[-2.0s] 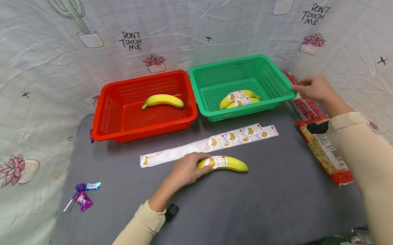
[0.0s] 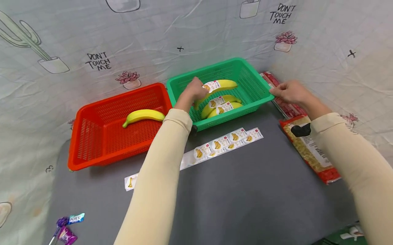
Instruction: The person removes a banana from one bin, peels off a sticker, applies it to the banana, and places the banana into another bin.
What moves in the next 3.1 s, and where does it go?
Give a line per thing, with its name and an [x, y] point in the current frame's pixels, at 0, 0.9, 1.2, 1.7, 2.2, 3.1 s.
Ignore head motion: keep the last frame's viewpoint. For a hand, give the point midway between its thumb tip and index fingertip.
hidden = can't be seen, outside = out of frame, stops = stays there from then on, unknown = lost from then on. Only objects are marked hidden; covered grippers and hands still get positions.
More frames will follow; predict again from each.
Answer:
yellow banana with sticker: [215, 86] [214, 94] stops
left hand: [202, 87] [202, 98] [201, 95] [176, 84] [49, 152] unknown

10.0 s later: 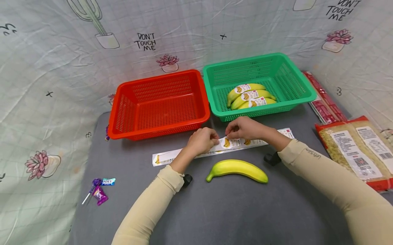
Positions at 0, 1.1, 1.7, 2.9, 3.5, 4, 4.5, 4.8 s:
white banana label sticker: [231, 142] [231, 142] [235, 137] [232, 140] [230, 141] [232, 143] [233, 152] [235, 165]
left hand: [218, 142] [216, 143] [215, 144] [222, 134] [221, 137] [222, 140] [224, 148] [228, 162]
right hand: [227, 138] [226, 138] [232, 133] [228, 135] [227, 134] [242, 144] [243, 156] [245, 168]

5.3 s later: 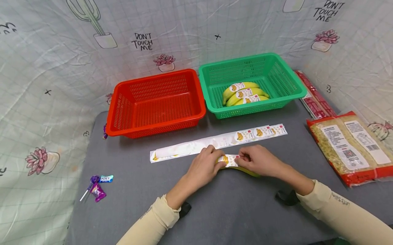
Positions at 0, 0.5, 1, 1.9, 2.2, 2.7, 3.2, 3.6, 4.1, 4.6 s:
yellow banana: [233, 163] [232, 162] [233, 162] [234, 161] [234, 161] [234, 162] [234, 162] [244, 132] [257, 85] hidden
white banana label sticker: [230, 161] [230, 160] [231, 160] [231, 160] [230, 161] [230, 161] [230, 161] [238, 132] [252, 84] hidden
left hand: [225, 161] [224, 161] [224, 161] [224, 160] [225, 162] [224, 161] [223, 161] [229, 133] [243, 85] unknown
right hand: [239, 163] [237, 159] [235, 163] [239, 135] [278, 80] [301, 91] stops

